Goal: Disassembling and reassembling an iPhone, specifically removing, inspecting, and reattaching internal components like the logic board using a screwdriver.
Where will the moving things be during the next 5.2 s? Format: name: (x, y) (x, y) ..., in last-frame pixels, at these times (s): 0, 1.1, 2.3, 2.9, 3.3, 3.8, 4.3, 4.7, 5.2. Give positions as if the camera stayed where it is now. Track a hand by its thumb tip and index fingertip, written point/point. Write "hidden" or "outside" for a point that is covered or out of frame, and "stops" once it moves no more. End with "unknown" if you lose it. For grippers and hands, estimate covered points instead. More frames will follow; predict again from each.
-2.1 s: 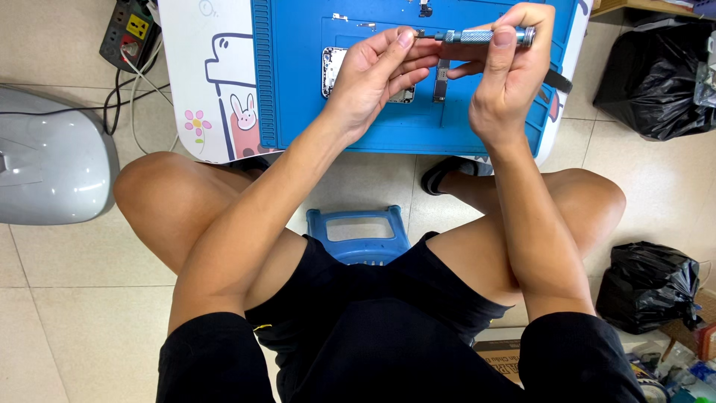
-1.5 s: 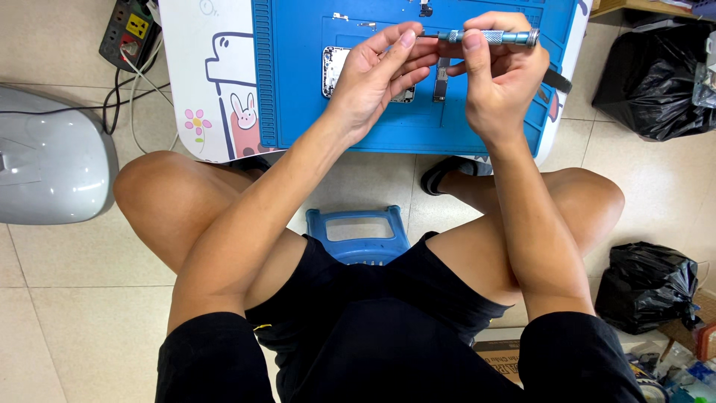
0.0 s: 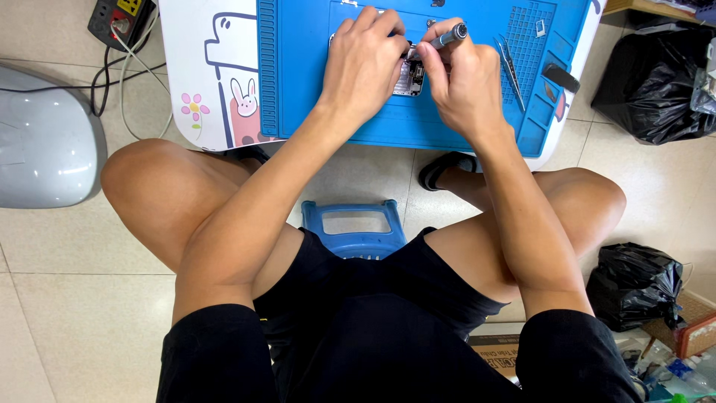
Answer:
right hand: (423, 45)/(428, 42) (418, 46)/(425, 42) (412, 31)/(423, 36) (412, 27)/(423, 29) (412, 33)/(423, 31) (421, 34)/(419, 26) (413, 25)/(423, 31) (416, 33)/(419, 23) (415, 34)/(429, 35)

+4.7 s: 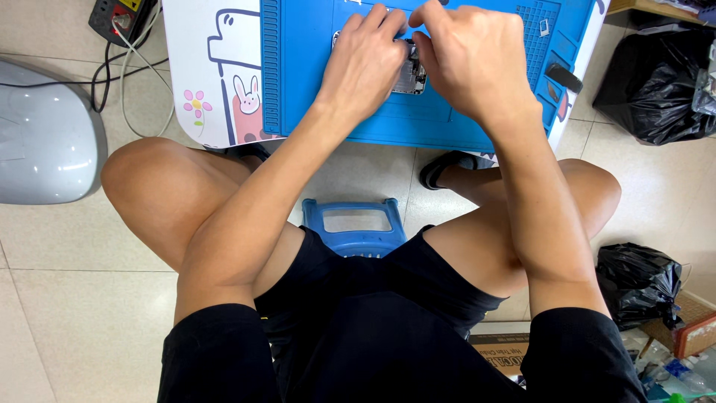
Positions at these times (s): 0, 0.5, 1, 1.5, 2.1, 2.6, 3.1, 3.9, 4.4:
blue metal precision screwdriver: hidden hidden hidden hidden hidden hidden hidden (475, 42) (506, 42)
left hand: (389, 50)/(392, 57) (395, 50)/(393, 51) (399, 49)/(396, 47) (399, 52)/(396, 54) (391, 73)/(391, 57) (388, 76)/(393, 58) (388, 79)/(394, 55) (391, 71)/(394, 53) (405, 102)/(403, 49)
right hand: (421, 31)/(424, 21) (420, 31)/(434, 32) (416, 36)/(440, 43) (417, 46)/(444, 44) (409, 31)/(428, 36) (414, 28)/(426, 35) (412, 33)/(429, 37) (452, 28)/(461, 20) (488, 26)/(500, 23)

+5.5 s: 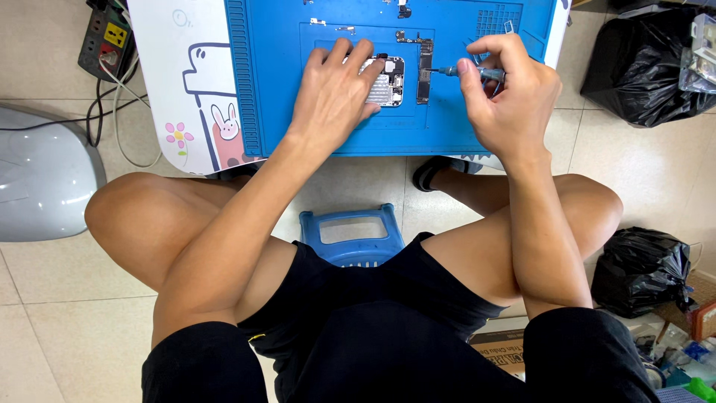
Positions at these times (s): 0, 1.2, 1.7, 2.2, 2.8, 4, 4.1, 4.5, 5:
blue metal precision screwdriver: (474, 73) (450, 83) (453, 83) (441, 85) (439, 100) (435, 103) (434, 102) (428, 97) (492, 71)
silver iPhone rear housing: (359, 81) (378, 89) (390, 76) (367, 35) (372, 37) (370, 44) (369, 44) (366, 45) (367, 55)
left hand: (374, 104)/(374, 59) (385, 109)/(402, 42) (415, 118)/(416, 23) (400, 74)/(368, 46) (397, 70)/(348, 12) (394, 72)/(359, 30) (394, 70)/(361, 26) (392, 71)/(359, 28) (386, 84)/(354, 37)
right hand: (464, 59)/(472, 54) (407, 88)/(412, 71) (417, 74)/(417, 71) (411, 65)/(421, 102) (412, 89)/(425, 110) (398, 80)/(402, 108) (397, 79)/(399, 107) (394, 81)/(385, 92) (464, 46)/(444, 58)

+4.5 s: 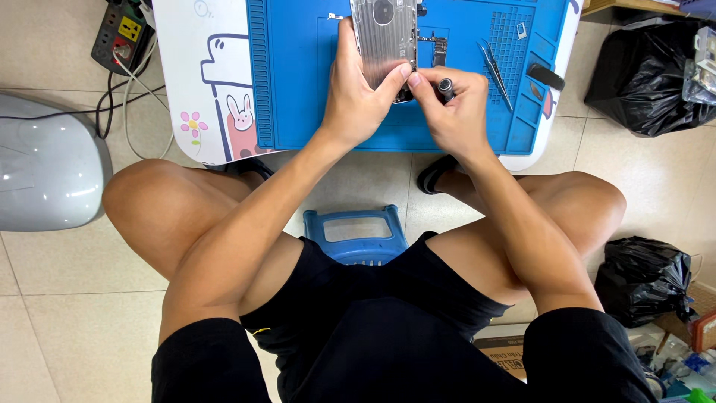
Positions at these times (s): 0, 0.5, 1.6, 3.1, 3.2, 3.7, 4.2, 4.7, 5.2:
blue metal precision screwdriver: (444, 91) (509, 66) (530, 72) (569, 83) (568, 83) (559, 81) (518, 87) (478, 89) (478, 88)
silver iPhone rear housing: (386, 38) (385, 49) (381, 80) (388, 85) stops
left hand: (410, 64)/(380, 20) (402, 79)/(373, 31) (397, 108)/(364, 31) (434, 95)/(433, 101) (437, 92)/(432, 105) (447, 92)/(445, 98) (427, 65)/(437, 67) (409, 70)/(425, 72) (414, 71)/(429, 73)
right hand: (412, 74)/(402, 85) (483, 40)/(461, 53) (546, 36)/(504, 59) (597, 58)/(546, 71) (595, 55)/(544, 73) (588, 54)/(535, 70) (492, 75)/(492, 68) (447, 77)/(448, 71) (449, 77)/(451, 71)

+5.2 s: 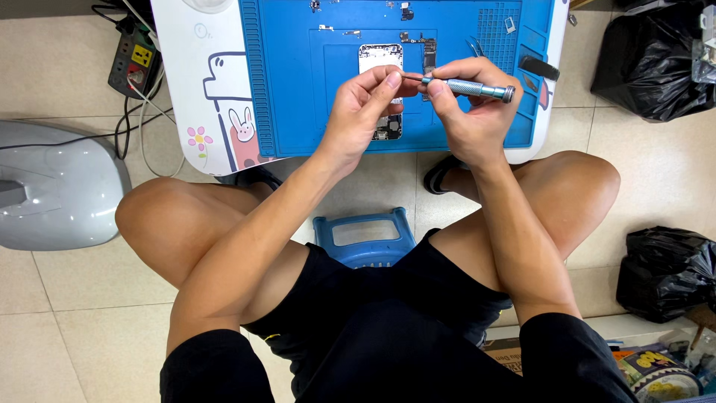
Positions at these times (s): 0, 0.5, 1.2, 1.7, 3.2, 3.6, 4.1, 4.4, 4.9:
blue metal precision screwdriver: (463, 87) (476, 82) (457, 113) (447, 114) (434, 109) (424, 101) (430, 90) (441, 83) (462, 80)
left hand: (399, 76)/(415, 77) (391, 71)/(408, 60) (395, 129)/(393, 118) (390, 118)/(388, 120) (392, 115)/(387, 118) (390, 113)/(384, 116) (387, 111)/(385, 118) (391, 119)/(390, 118) (404, 124)/(397, 110)
right hand: (433, 79)/(435, 73) (447, 73)/(452, 70) (434, 106)/(434, 110) (427, 107)/(427, 108) (412, 106)/(415, 109) (403, 110)/(426, 78) (409, 96)/(418, 92) (429, 82)/(451, 76) (444, 80)/(481, 55)

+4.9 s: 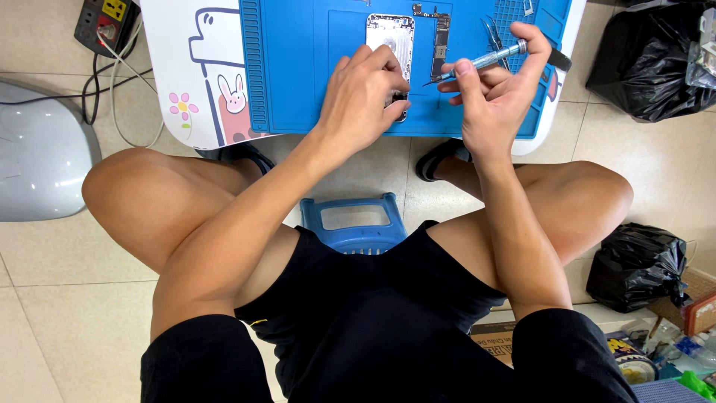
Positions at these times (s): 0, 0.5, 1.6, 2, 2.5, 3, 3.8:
blue metal precision screwdriver: (481, 62) (490, 60) (493, 60) (493, 60) (499, 59) (477, 63) (435, 81)
left hand: (409, 105)/(403, 90) (433, 87)/(433, 77) (436, 84)/(433, 74) (436, 83)/(433, 75) (418, 110)/(423, 84) (400, 93)/(395, 99) (401, 115)/(390, 104)
right hand: (461, 59)/(505, 35) (473, 55)/(516, 34) (476, 54)/(517, 35) (475, 55)/(517, 36) (482, 53)/(533, 32) (453, 60)/(498, 36) (415, 85)/(443, 61)

